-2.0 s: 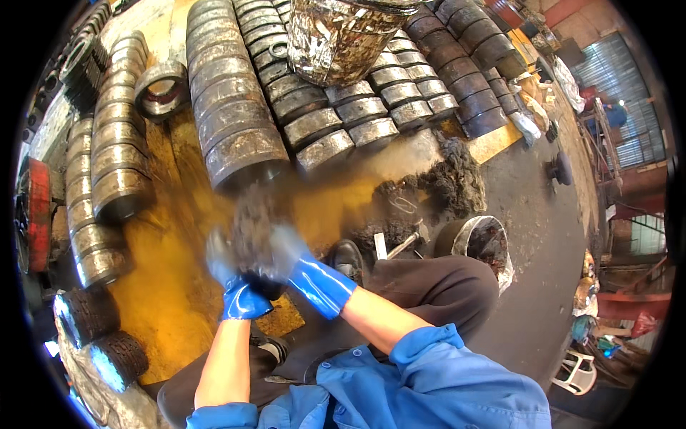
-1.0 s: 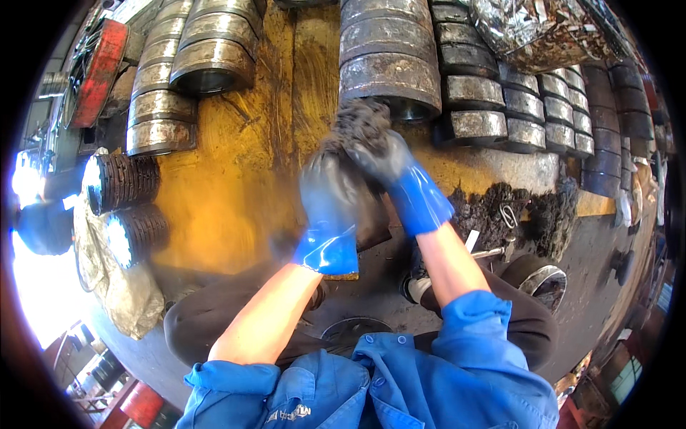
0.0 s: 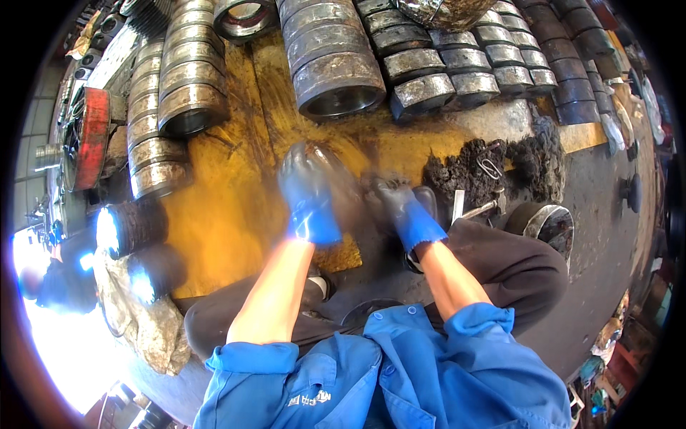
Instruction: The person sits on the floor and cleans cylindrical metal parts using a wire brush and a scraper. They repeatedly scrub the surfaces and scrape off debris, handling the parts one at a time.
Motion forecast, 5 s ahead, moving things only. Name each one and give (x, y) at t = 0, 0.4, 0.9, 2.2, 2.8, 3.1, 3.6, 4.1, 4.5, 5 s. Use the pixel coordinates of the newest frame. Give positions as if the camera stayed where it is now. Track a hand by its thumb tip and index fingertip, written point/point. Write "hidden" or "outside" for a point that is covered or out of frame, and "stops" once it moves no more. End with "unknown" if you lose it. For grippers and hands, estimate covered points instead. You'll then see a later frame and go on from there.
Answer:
shiny steel ring: (337, 193) (331, 194) (336, 187) (330, 184) (291, 224) (291, 224) (291, 224) (291, 224) (290, 198) (297, 194)
dark greasy scrubbing wad: (370, 188) (337, 138) (343, 146) (377, 162) (370, 114) (339, 149) (257, 154) (324, 138) (296, 139) (321, 186)
left hand: (308, 158)/(299, 143) (306, 165)/(296, 149) (306, 164)/(301, 145) (315, 157)/(306, 141) (326, 147)/(308, 136) (306, 180)/(303, 151) (223, 174)/(212, 155) (278, 167)/(273, 154) (293, 148)/(288, 149) (346, 204)/(343, 201)
right hand: (373, 187)/(379, 191) (321, 155)/(329, 149) (345, 156)/(342, 145) (368, 167)/(369, 171) (363, 100)/(353, 92) (372, 148)/(361, 115) (387, 131)/(379, 110) (339, 162)/(350, 144) (333, 168)/(340, 147) (329, 170)/(338, 151)

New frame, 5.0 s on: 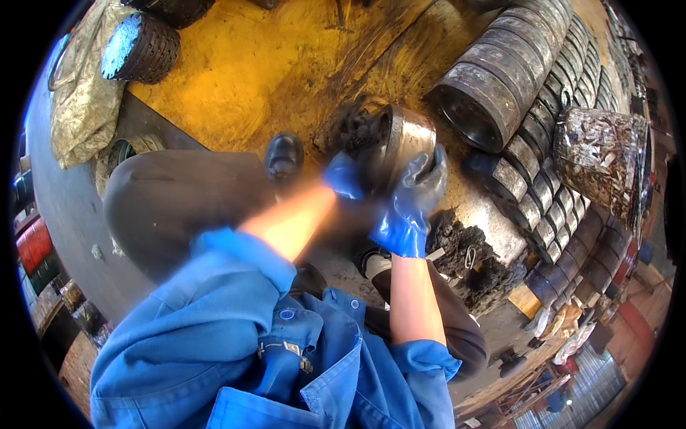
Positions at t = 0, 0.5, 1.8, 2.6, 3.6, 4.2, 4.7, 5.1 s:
shiny steel ring: (399, 148) (408, 158) (397, 164) (348, 38) outside stops
dark greasy scrubbing wad: (354, 129) (353, 170) (255, 89) stops
left hand: (371, 172)/(371, 166) (353, 174)/(362, 187) (393, 139)/(391, 146) (340, 27)/(334, 37) (380, 48)/(383, 47) (420, 46)/(418, 47) outside (193, 41)/(196, 21)
right hand: (423, 154)/(441, 150) (422, 148)/(438, 143) (401, 197)/(390, 184) (369, 60)/(378, 65) (510, 103)/(523, 91) (512, 105)/(524, 91) (512, 106)/(527, 95) (508, 97)/(518, 91)

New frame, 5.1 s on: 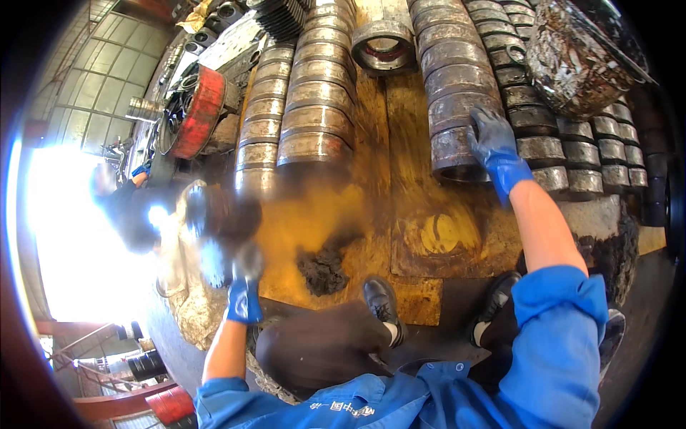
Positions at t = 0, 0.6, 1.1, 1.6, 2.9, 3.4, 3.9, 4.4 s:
flat metal scraper: (537, 296) (537, 296) (537, 296) (537, 296) hidden (379, 103) (351, 91) (386, 80)
left hand: (262, 255)/(255, 240) (262, 326)/(259, 321) (170, 269)/(166, 260) (310, 377)/(307, 375) (223, 256)/(219, 235) (271, 220)/(321, 193) (260, 189)/(296, 157) (207, 239)/(224, 196)
right hand: (473, 126)/(474, 110) (560, 314)/(560, 320) (515, 330)/(520, 326) (513, 318)/(518, 313) (621, 232)/(616, 236) (444, 174)/(432, 155) (447, 210)/(435, 189) (386, 244)/(392, 251)

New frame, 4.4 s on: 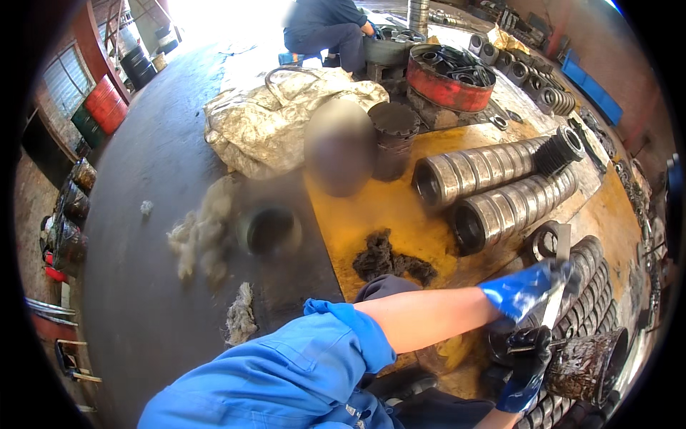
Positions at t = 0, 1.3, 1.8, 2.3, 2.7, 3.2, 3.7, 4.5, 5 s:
flat metal scraper: (557, 279) (482, 266) (481, 255) (489, 258) (486, 264) (488, 254) (481, 250) (479, 258) (478, 255)
left hand: (565, 269)/(573, 270) (512, 169)/(514, 183) (515, 181)/(505, 193) (524, 186)/(506, 197) (531, 194)/(514, 204) (519, 192)/(506, 200) (496, 174)/(513, 184) (506, 187)/(523, 198) (513, 194)/(520, 200)
right hand: (540, 335)/(530, 338) (492, 280)/(492, 270) (493, 274)/(493, 262) (501, 274)/(500, 266) (499, 278)/(500, 271) (496, 275)/(497, 267) (490, 275)/(489, 263) (488, 280)/(490, 271) (486, 273)/(488, 265)

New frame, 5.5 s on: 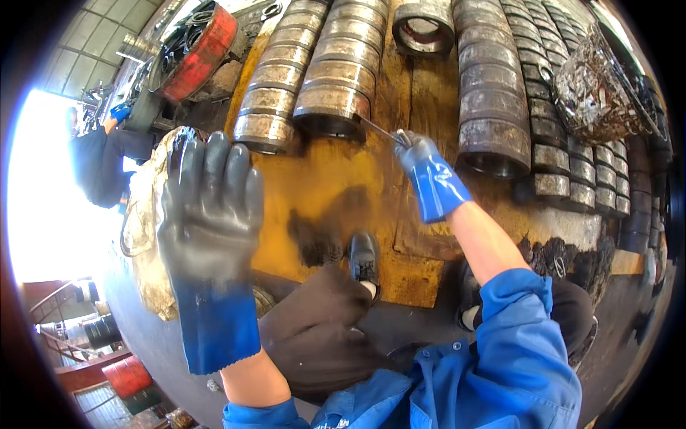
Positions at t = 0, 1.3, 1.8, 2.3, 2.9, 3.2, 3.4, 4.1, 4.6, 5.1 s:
flat metal scraper: (378, 129) (360, 124) (366, 119) (363, 118) (364, 107) (360, 109) (347, 105) (385, 94) (570, 229) (540, 305)
left hand: (172, 194)/(199, 140) (160, 180)/(189, 184) (152, 188)/(185, 197) (163, 191)/(198, 154) (168, 190)/(198, 149) (178, 182)/(210, 140) (162, 200)/(196, 148) (197, 163)/(233, 131) (214, 128)/(242, 108) (275, 152)/(274, 140)
right hand: (403, 132)/(398, 125) (385, 131)/(375, 122) (383, 132)/(379, 124) (380, 128)/(376, 121) (383, 128)/(377, 121) (382, 130)/(374, 121) (358, 122)/(358, 116) (416, 104)/(411, 99) (577, 250)/(568, 250) (543, 314)/(535, 312)

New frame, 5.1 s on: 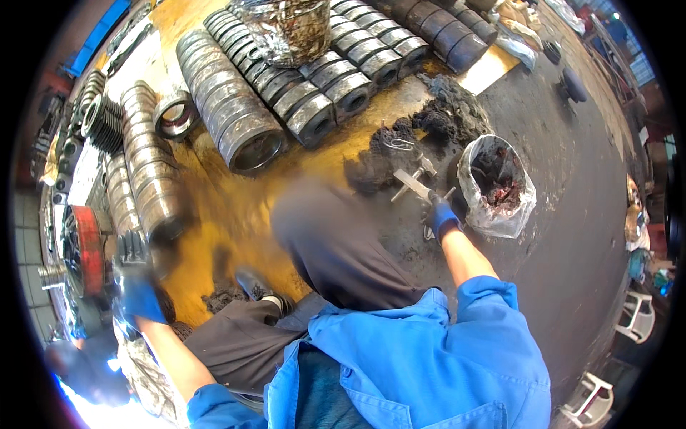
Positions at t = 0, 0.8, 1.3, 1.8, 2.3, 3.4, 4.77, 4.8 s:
flat metal scraper: (416, 187) (423, 204) (436, 212) hidden hidden hidden hidden hidden
thick metal bearing housing: (176, 115) (176, 115) (176, 115) (176, 115) (176, 115) (178, 116) (225, 208) (225, 212)
left hand: (139, 264)/(136, 259) (135, 248)/(138, 240) (133, 250)/(139, 230) (178, 226)/(186, 215) (194, 163)/(177, 167) (160, 118)/(169, 114) (230, 223)/(230, 215) (233, 221)/(232, 214)
right hand: (432, 189)/(424, 195) (445, 220)/(440, 222) (449, 181)/(446, 189) (289, 64)/(288, 52) (241, 131)/(241, 112) (236, 133)/(229, 116) stops

